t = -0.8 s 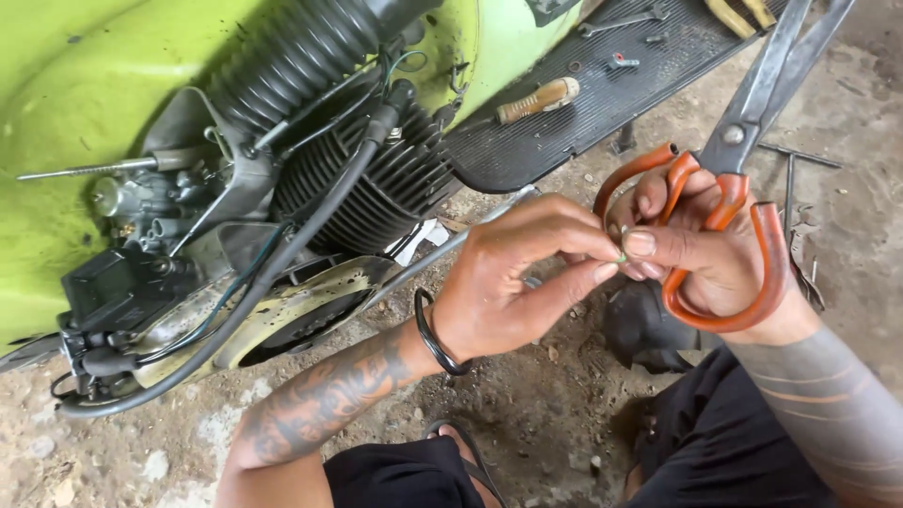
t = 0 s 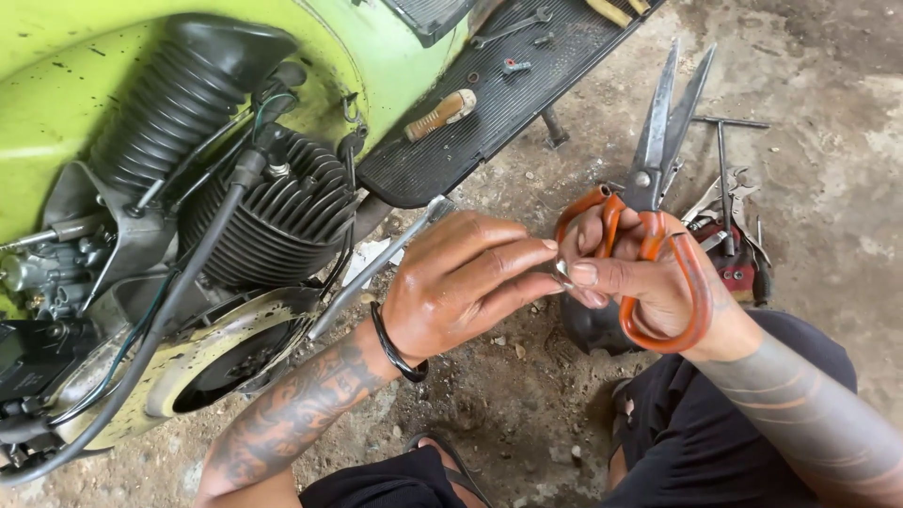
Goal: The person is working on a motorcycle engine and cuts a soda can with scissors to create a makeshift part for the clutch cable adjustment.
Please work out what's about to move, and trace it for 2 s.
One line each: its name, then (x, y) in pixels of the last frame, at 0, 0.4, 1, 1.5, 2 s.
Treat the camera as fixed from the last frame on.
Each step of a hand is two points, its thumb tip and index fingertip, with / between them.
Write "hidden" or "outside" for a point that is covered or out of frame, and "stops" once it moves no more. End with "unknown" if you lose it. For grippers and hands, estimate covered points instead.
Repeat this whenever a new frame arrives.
orange-handled scissors: (642, 181) (651, 203) (677, 237) (668, 191) (632, 205)
small green soda can strip: (562, 268) (585, 308) (574, 288) (576, 275) (564, 273)
left hand: (553, 284)/(552, 247) (573, 311)/(582, 285) (574, 299)/(567, 287) (572, 296)/(571, 277) (559, 272)/(541, 285)
right hand: (567, 269)/(583, 276) (590, 298)/(608, 279) (593, 302)/(615, 277) (590, 275)/(610, 247) (572, 280)/(597, 251)

